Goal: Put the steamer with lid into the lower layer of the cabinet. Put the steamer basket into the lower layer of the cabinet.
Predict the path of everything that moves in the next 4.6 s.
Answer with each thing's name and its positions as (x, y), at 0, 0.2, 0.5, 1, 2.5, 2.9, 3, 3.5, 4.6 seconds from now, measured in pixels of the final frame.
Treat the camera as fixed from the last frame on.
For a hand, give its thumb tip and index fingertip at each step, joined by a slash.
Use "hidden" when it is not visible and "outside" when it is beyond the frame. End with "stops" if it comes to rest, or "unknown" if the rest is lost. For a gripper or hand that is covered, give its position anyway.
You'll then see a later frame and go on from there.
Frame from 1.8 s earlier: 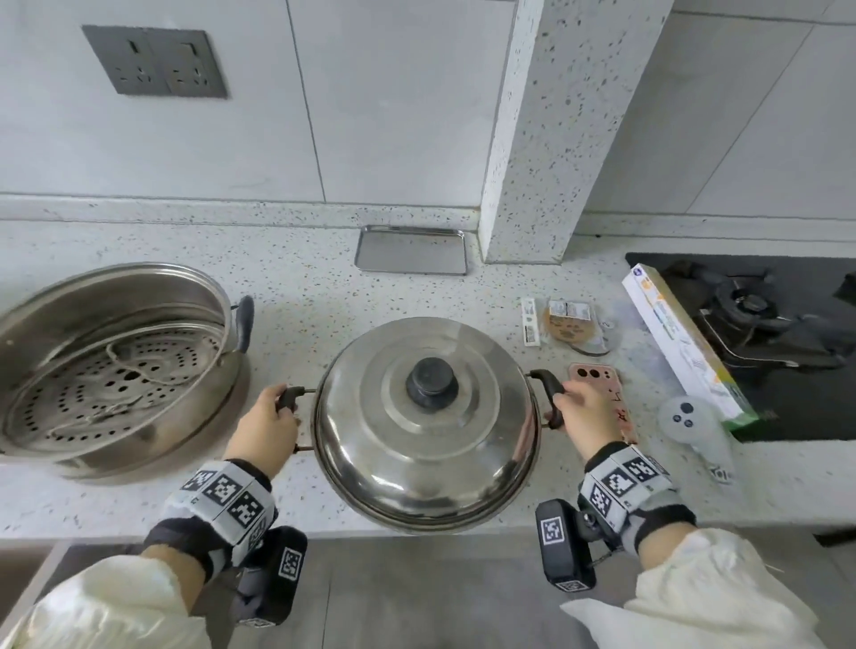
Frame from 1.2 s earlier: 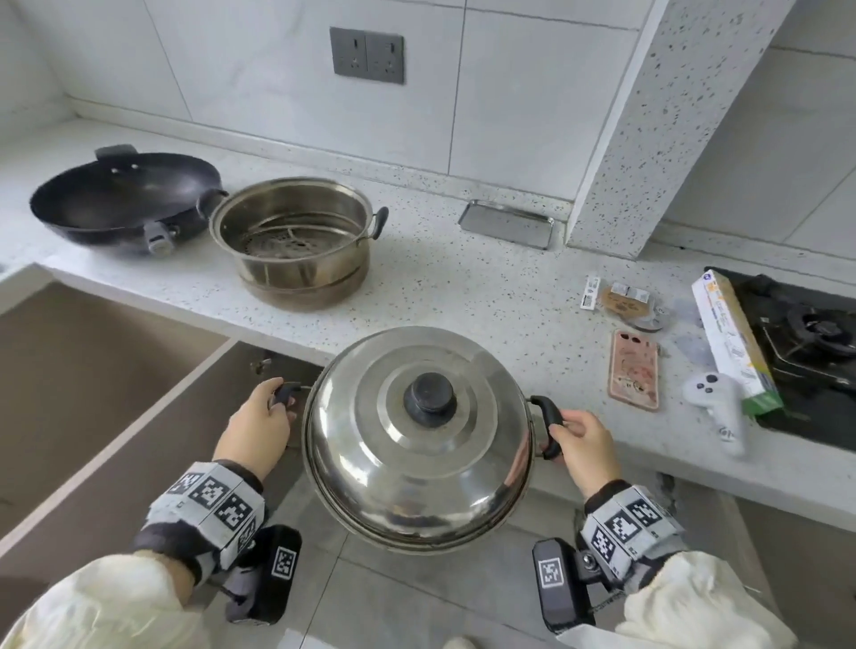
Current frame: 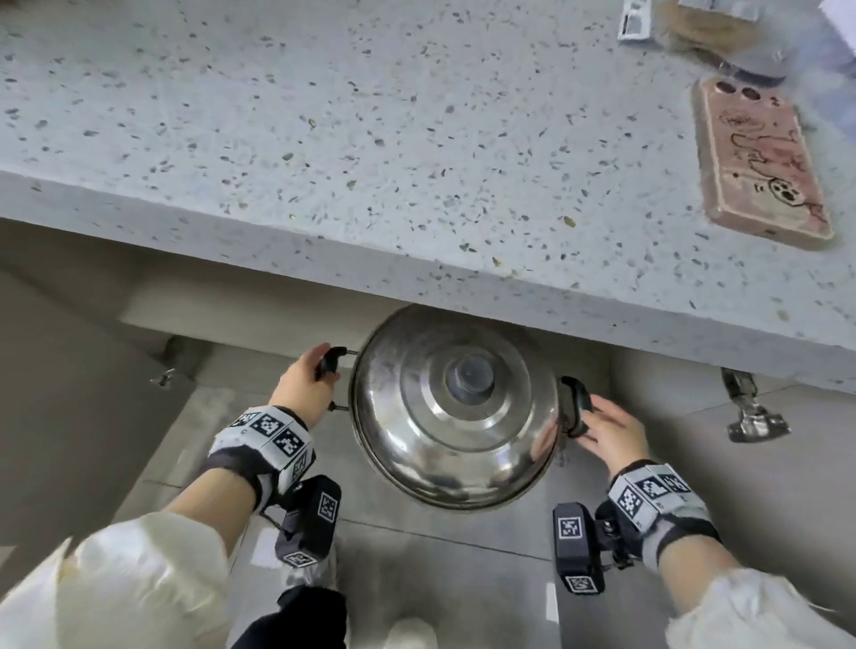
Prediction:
steel steamer pot with lid: (455, 407) (467, 372) (476, 338) (485, 312) hidden hidden hidden hidden hidden
left hand: (329, 373)/(329, 345) (356, 338)/(356, 312) (380, 297)/(391, 283) (394, 267)/(391, 250) unknown
right hand: (580, 415)/(582, 398) (578, 377)/(583, 361) (582, 345)/(586, 329) (584, 320)/(591, 309) outside outside outside outside unknown

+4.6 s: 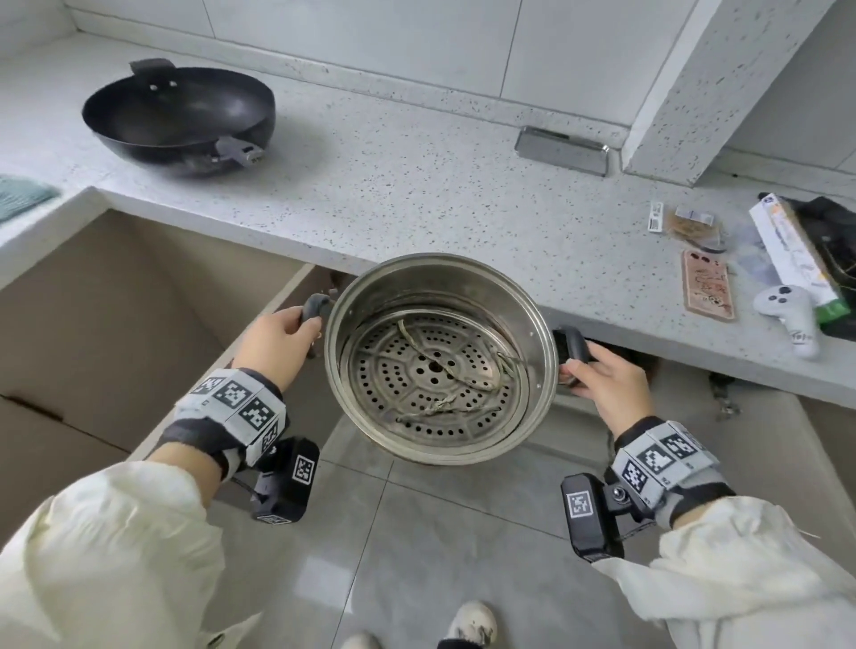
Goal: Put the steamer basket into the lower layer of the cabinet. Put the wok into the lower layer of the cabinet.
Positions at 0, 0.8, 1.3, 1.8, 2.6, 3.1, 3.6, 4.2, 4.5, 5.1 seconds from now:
steel steamer basket: (439, 359) (428, 394) (435, 340) (438, 318) (439, 314) (443, 327) stops
black wok: (181, 116) (181, 116) (181, 116) (181, 116) (181, 116) (181, 116) (181, 116) (183, 113) (183, 118) (186, 135)
left hand: (316, 317)/(322, 334) (354, 375)/(356, 370) (381, 319)/(380, 318) (388, 293)/(387, 283) (387, 293)/(382, 281) (403, 342)/(407, 341) (361, 249)/(375, 247) (197, 139)/(212, 156) (222, 136)/(238, 159) (277, 143)/(279, 157)
right hand: (569, 362)/(565, 337) (513, 412)/(511, 397) (501, 343)/(509, 333) (500, 316)/(507, 305) (499, 314)/(502, 313) (456, 354)/(451, 358) (402, 232)/(390, 258) (225, 145)/(244, 154) (244, 154)/(255, 161) (297, 176)/(301, 174)

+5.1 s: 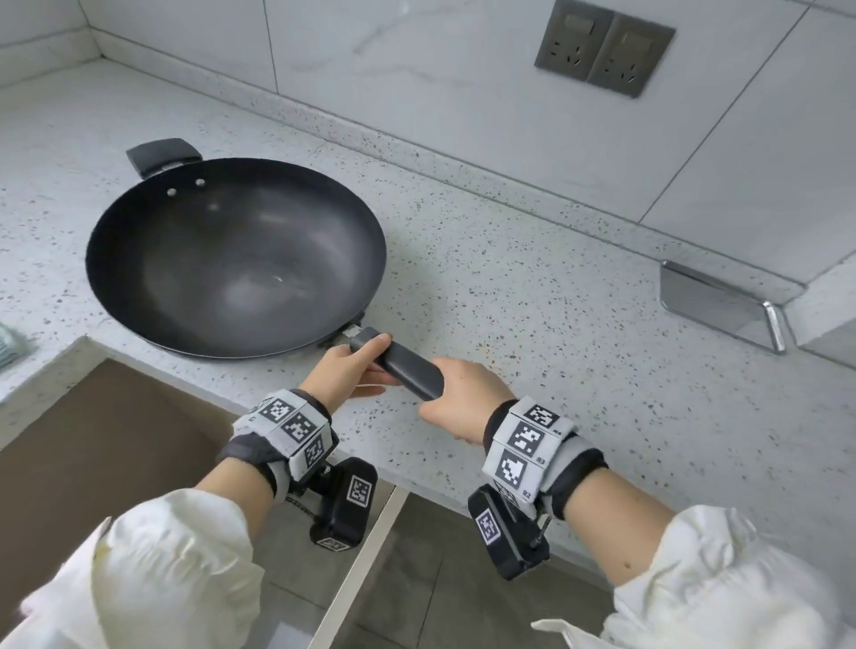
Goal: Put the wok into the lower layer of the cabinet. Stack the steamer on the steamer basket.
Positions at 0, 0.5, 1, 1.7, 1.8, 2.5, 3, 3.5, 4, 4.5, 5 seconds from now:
black wok: (237, 258) (375, 387) outside outside outside (524, 646) (513, 569) (524, 534) (518, 520) (518, 514) (505, 530)
left hand: (391, 331)/(390, 351) (526, 504)/(527, 523) outside outside outside outside (576, 645)/(569, 638) (534, 603)/(537, 594) (513, 608)/(520, 606) (512, 609)/(520, 605) (608, 603)/(620, 609)
right hand: (424, 402)/(423, 385) (545, 602)/(567, 597) outside outside outside outside outside (584, 629)/(592, 626) (606, 594)/(619, 583) (614, 588)/(629, 576) outside

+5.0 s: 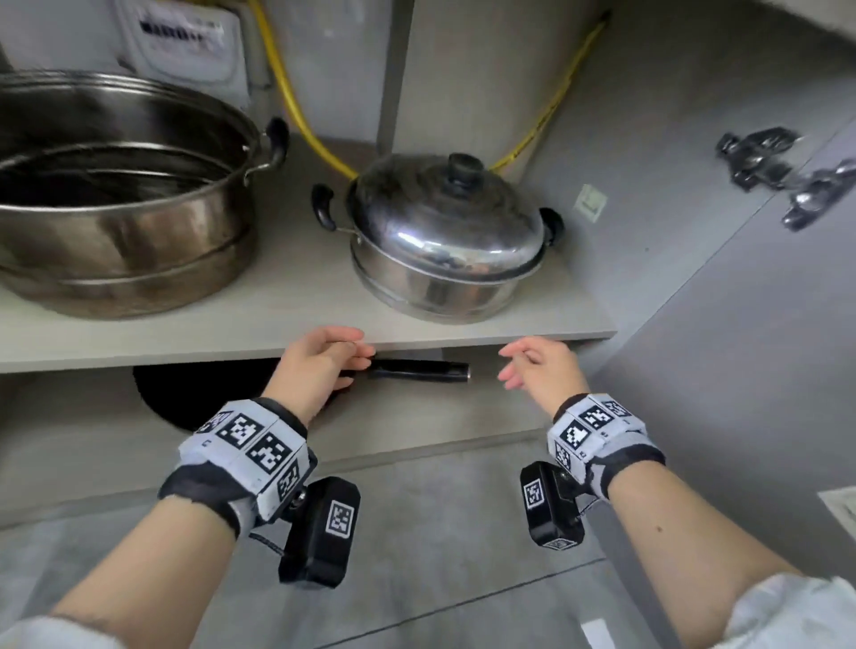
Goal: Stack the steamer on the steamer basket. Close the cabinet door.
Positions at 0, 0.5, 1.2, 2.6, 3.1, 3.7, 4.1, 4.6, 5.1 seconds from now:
steel steamer pot with lid: (445, 237) (445, 237) (449, 258) (38, 30) (35, 57) (17, 57) (14, 58) outside outside
left hand: (352, 343)/(368, 336) (361, 203)/(333, 193) (330, 225)/(324, 226) outside outside outside outside outside unknown
right hand: (517, 360)/(494, 362) (577, 258)/(572, 253) (563, 246)/(559, 249) (303, 43)/(310, 36) (284, 68)/(291, 61) (278, 91)/(280, 77) (278, 96)/(285, 65) (301, 143)/(302, 141) (661, 79)/(576, 156)

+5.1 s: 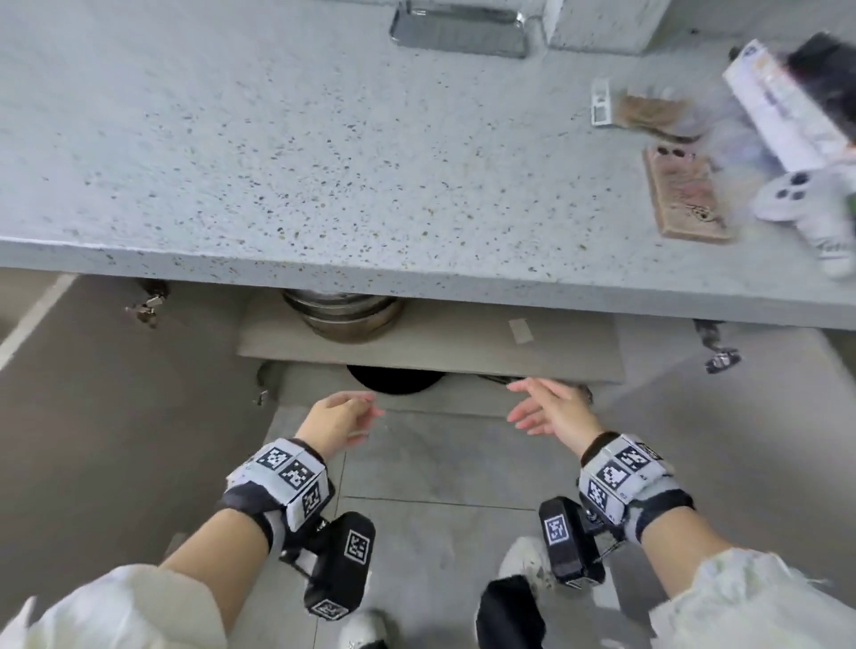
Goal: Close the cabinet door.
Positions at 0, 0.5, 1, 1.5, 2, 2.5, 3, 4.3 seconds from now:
right cabinet door: (749, 435) (750, 494) (650, 458) (581, 378) (591, 350) stops
left cabinet door: (114, 428) (114, 428) (114, 428) (114, 428) (114, 428) (114, 428) (27, 484) (280, 336)
left hand: (362, 399)/(375, 396) (656, 577)/(693, 583) (553, 604)/(546, 584) (479, 401)/(465, 379) (465, 330)/(447, 304) (65, 415)/(37, 390) outside (400, 333)/(341, 296)
right hand: (524, 380)/(502, 389) outside (698, 541)/(678, 511) (539, 373)/(562, 364) (535, 336)/(541, 315) (258, 291)/(237, 235) (274, 316)/(238, 236) (354, 253)/(314, 240)

